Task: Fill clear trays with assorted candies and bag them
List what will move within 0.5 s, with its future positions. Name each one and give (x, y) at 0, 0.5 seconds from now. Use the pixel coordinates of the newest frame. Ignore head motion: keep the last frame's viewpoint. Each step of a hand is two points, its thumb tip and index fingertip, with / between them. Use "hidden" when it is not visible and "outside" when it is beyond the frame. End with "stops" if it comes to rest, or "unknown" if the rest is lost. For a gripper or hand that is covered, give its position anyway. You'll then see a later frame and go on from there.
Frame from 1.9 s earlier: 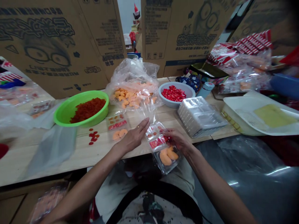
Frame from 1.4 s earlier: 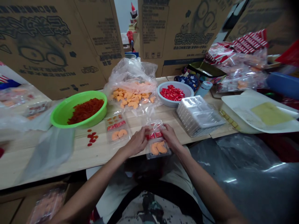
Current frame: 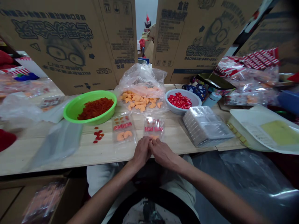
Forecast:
left hand: (151, 148)/(153, 143) (145, 145)/(151, 138)
right hand: (157, 150)/(150, 146) (153, 149)/(145, 153)

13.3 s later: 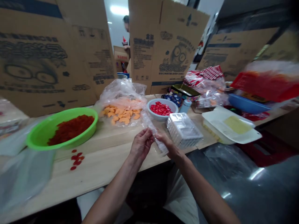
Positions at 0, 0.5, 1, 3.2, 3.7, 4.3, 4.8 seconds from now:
clear plastic tray: (156, 136) (131, 141) (115, 154) stops
clear plastic tray: (157, 138) (134, 141) (146, 134) (140, 145) (142, 146) stops
left hand: (152, 130)/(150, 130) (127, 137)/(128, 138) (112, 149)/(109, 153) unknown

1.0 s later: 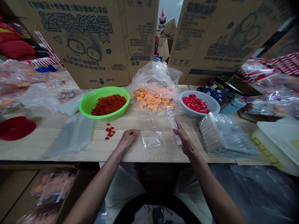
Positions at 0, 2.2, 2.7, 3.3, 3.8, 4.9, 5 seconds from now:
clear plastic tray: (174, 126) (165, 135) (168, 137) stops
small orange-red candy: hidden hidden hidden (147, 118) hidden (148, 128) (148, 128)
right hand: (173, 129)/(172, 118) (148, 140)/(140, 134) (111, 133)/(110, 128) (176, 128)/(173, 127) (173, 125)/(169, 124) (172, 132)/(168, 129) (173, 133)/(168, 129)

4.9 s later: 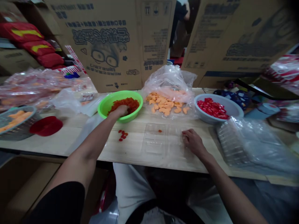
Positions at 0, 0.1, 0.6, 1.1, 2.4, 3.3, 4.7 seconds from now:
small red candy: hidden hidden (150, 127) (186, 131) stops
left hand: (129, 112)/(131, 110) (126, 109)/(128, 109) (151, 130)/(153, 130) (146, 122)/(145, 121) (151, 125)/(152, 125) stops
right hand: (186, 137)/(182, 134) (187, 138)/(182, 134) (179, 138)/(172, 132) (155, 135)/(151, 130) (158, 149)/(152, 139) stops

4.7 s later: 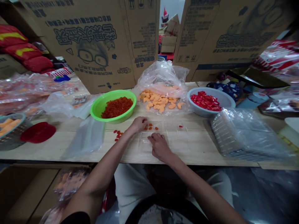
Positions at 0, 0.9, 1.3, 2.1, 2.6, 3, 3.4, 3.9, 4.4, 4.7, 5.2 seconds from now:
left hand: (147, 121)/(148, 122) (154, 124)/(154, 125) (155, 121)/(157, 120) (167, 118)/(166, 117) (164, 118)/(168, 116) (160, 114)/(162, 114) (157, 123)/(157, 124) (156, 125)/(159, 126) (155, 129)/(160, 128) (130, 132)/(136, 127) (110, 110)/(108, 108)
right hand: (154, 146)/(148, 139) (155, 147)/(149, 140) (154, 147)/(149, 140) (175, 144)/(172, 134) (175, 144)/(171, 134) (175, 144)/(172, 135) (175, 146)/(171, 136) (177, 141)/(171, 132) (176, 129)/(169, 125) (180, 138)/(174, 132) (179, 145)/(177, 136)

